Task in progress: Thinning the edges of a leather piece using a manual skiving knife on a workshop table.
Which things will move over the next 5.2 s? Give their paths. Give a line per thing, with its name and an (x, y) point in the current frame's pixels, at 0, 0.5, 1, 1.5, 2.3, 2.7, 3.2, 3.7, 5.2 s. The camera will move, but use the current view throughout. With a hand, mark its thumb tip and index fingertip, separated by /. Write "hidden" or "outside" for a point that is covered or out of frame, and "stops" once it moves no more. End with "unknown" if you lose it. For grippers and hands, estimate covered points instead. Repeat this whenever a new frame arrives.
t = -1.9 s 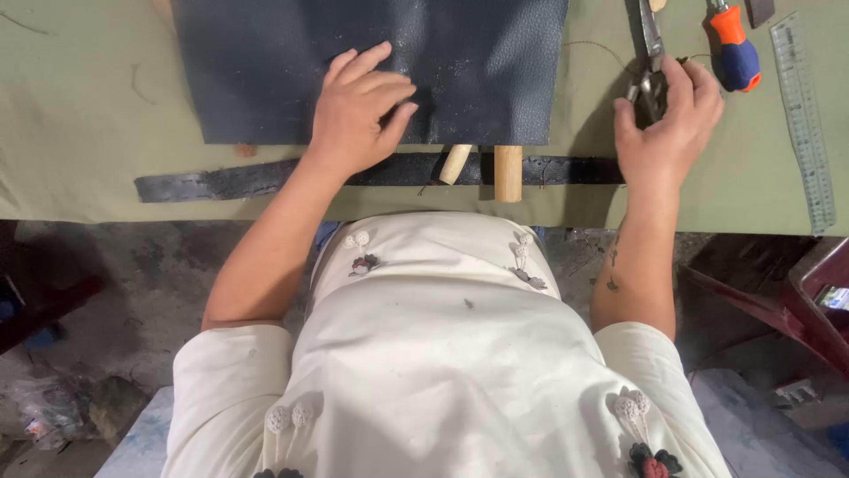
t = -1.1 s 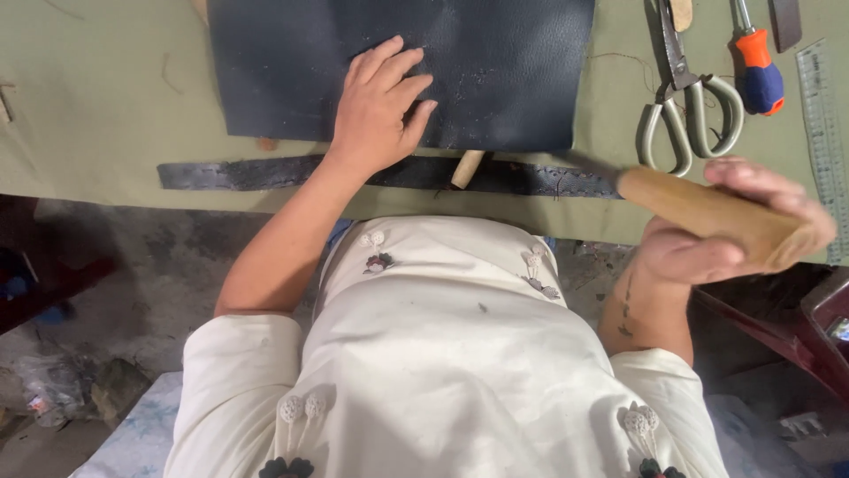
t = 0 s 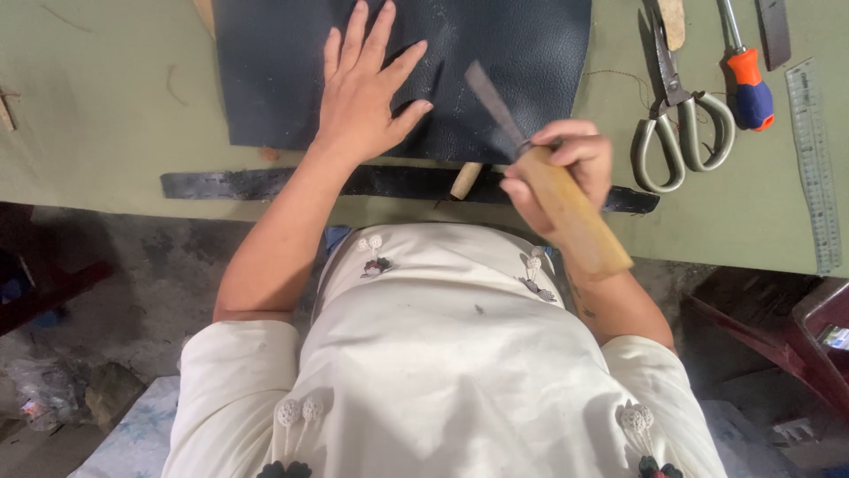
wooden-handled skiving knife: (547, 178) (477, 190) (460, 190) (465, 182) (471, 179) stops
left hand: (428, 102)/(424, 46) (425, 104)/(419, 36) (420, 107)/(421, 37) (422, 107)/(420, 37) (424, 107)/(420, 38) (422, 107)/(420, 36) (423, 107)/(421, 38) (429, 109)/(421, 38) (426, 104)/(416, 76)
right hand: (504, 177)/(550, 157) (452, 190)/(463, 161) (432, 228)/(439, 191) (437, 197)/(443, 183) (443, 194)/(449, 183) (442, 195)/(448, 181) (446, 195)/(453, 184) (450, 198)/(457, 187) (446, 194)/(453, 179)

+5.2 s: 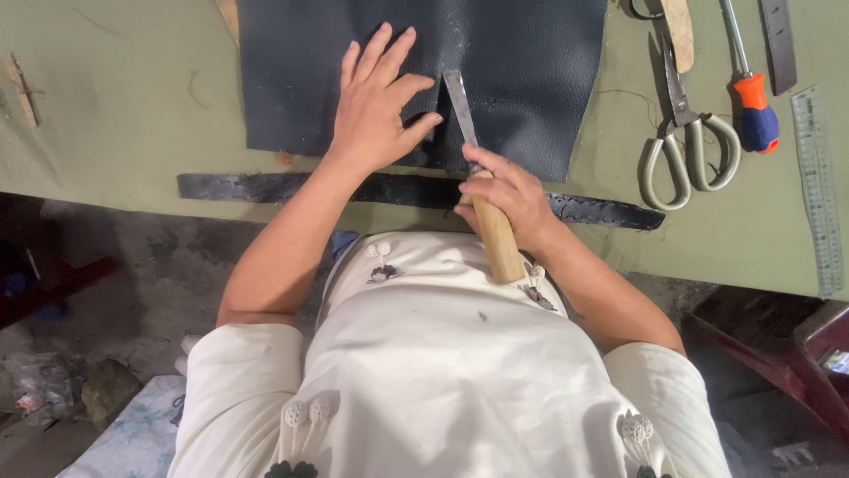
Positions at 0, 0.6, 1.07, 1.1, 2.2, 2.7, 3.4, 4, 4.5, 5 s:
wooden-handled skiving knife: (484, 189) (483, 184) (472, 181) (470, 176) (461, 184) (461, 173) (465, 180) (462, 184) (460, 184) (455, 191)
left hand: (439, 116)/(430, 88) (437, 116)/(422, 92) (424, 101)/(418, 104) (422, 100)/(417, 106) stops
right hand: (455, 204)/(463, 189) (454, 200)/(460, 182) (441, 196)/(447, 175) (441, 193)/(447, 172) (434, 203)/(439, 180) (433, 188)/(441, 167) (437, 193)/(443, 174) (435, 195)/(440, 176) (434, 193)/(438, 175) (430, 201)/(434, 182)

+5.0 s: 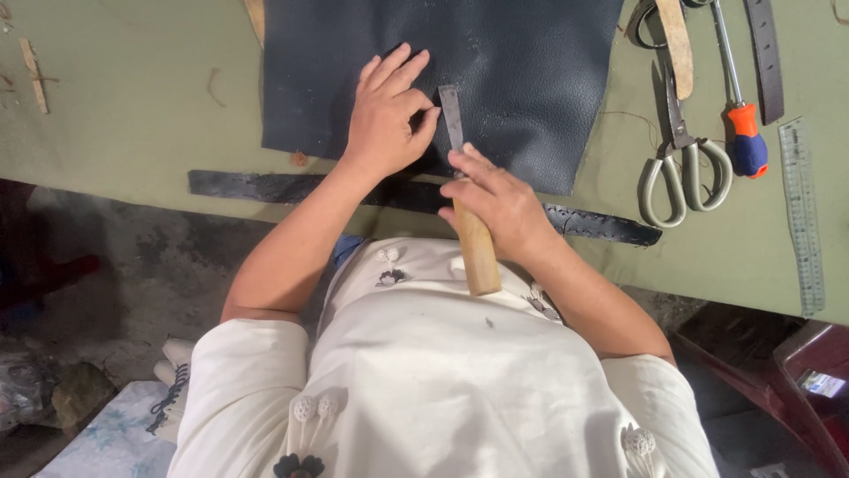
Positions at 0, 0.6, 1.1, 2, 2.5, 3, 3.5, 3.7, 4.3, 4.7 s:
wooden-handled skiving knife: (467, 199) (463, 192) (575, 199) (561, 228) (532, 201) (542, 210) (606, 240) (556, 240) (536, 222) (532, 225)
left hand: (436, 107)/(427, 117) (432, 108)/(424, 115) (440, 110)/(440, 87) (466, 200)/(478, 146) (469, 200)/(476, 157) (467, 205)/(473, 165) (504, 198)/(500, 157) (507, 194)/(499, 171) (508, 190)/(501, 143) (508, 194)/(498, 147)
right hand: (442, 208)/(447, 190) (438, 204)/(442, 182) (540, 199)/(562, 167) (528, 225)/(553, 206) (503, 199)/(524, 183) (512, 204)/(534, 186) (577, 247)/(594, 208) (524, 243)/(540, 223) (507, 217)/(520, 207) (507, 218)/(516, 214)

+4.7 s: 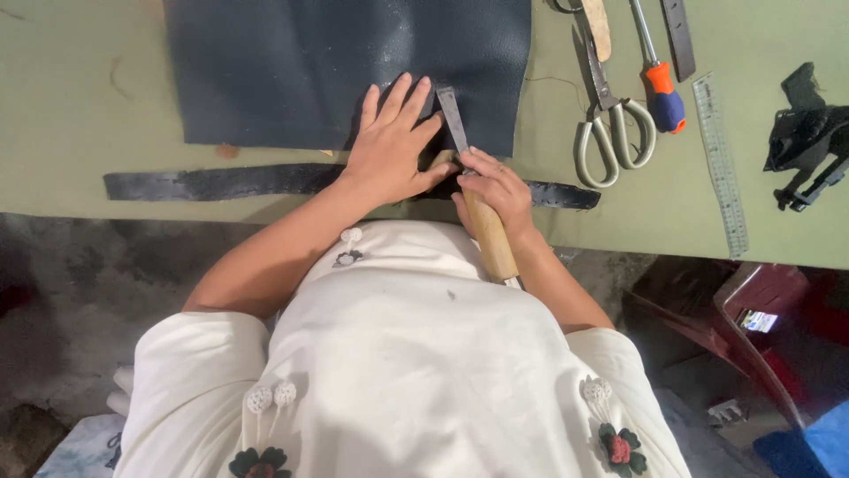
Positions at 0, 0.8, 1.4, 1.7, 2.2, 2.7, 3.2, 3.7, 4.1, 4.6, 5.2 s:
wooden-handled skiving knife: (476, 193) (472, 185) (475, 191) (474, 190) (473, 181) (473, 182) (473, 190) (463, 178) (464, 175) (464, 198) (459, 187)
left hand: (451, 166)/(437, 120) (451, 166)/(439, 116) (454, 165)/(440, 115) (450, 165)/(442, 113) (449, 165)/(443, 112) (450, 165)/(440, 115) (449, 166)/(430, 143) (444, 160)/(426, 151) (441, 182)/(426, 166) stops
right hand: (451, 189)/(459, 183) (451, 182)/(454, 174) (454, 186)/(456, 180) (448, 187)/(453, 179) (451, 175)/(455, 172) (449, 176)/(457, 172) (449, 187)/(457, 179) (434, 172)/(445, 164) (436, 174)/(446, 163) (437, 192)/(442, 182) (432, 182)/(438, 166)

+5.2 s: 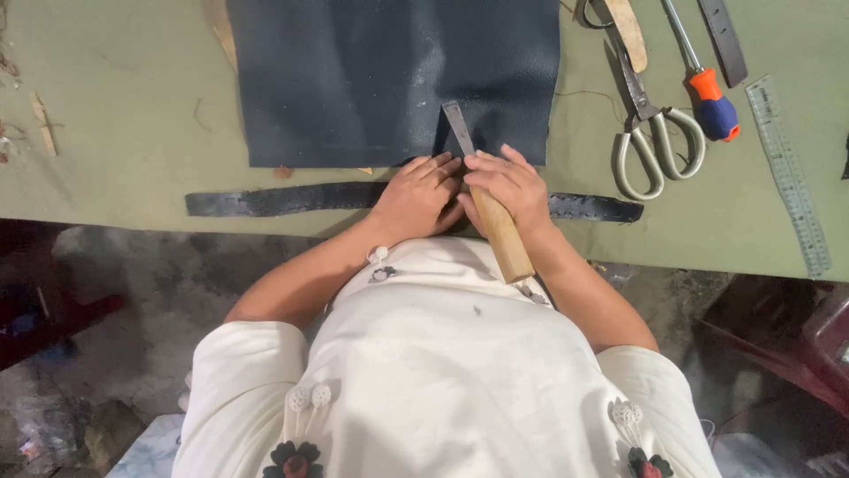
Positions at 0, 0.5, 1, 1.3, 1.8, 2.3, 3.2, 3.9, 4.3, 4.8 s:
wooden-handled skiving knife: (487, 200) (490, 213) (485, 211) (486, 213) (483, 196) (488, 190) (457, 190) (456, 185) (460, 192) (457, 185)
left hand: (467, 196)/(455, 186) (466, 202)/(454, 184) (465, 201)/(454, 186) (467, 199)/(452, 185) (467, 195)/(452, 187) (467, 193)/(456, 174) (438, 175)/(425, 147) (437, 176)/(425, 146) (426, 190)/(427, 155) (440, 173)/(425, 148)
right hand: (461, 196)/(465, 181) (465, 209)/(467, 191) (465, 205)/(463, 191) (464, 208)/(464, 193) (458, 194)/(462, 177) (455, 187)/(463, 167) (432, 191)/(437, 176) (430, 187)/(435, 170) (431, 197)/(441, 177) (426, 186)/(436, 171)

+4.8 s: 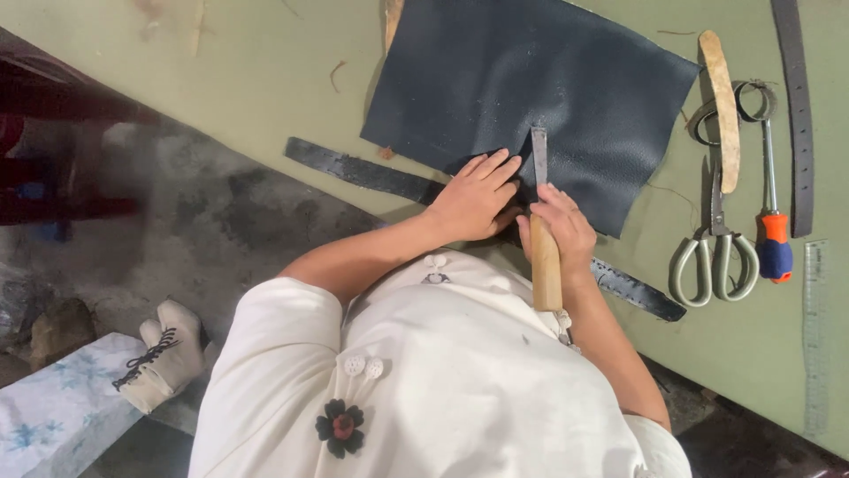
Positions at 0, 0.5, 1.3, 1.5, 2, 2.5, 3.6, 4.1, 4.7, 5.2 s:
wooden-handled skiving knife: (544, 227) (545, 221) (547, 223) (541, 230) (539, 221) (542, 224) (532, 220) (529, 221) (528, 215) (523, 217)
left hand: (520, 211)/(516, 184) (519, 211)/(517, 184) (519, 212)/(516, 185) (514, 213)/(512, 187) (507, 213)/(515, 184) stops
right hand: (514, 216)/(529, 207) (516, 211)/(532, 200) (515, 213)/(534, 199) (515, 222)/(527, 208) (518, 210)/(528, 194) (518, 213)/(528, 196) (512, 206)/(521, 193) (507, 209)/(515, 194) (506, 204)/(515, 188) (501, 204)/(513, 188)

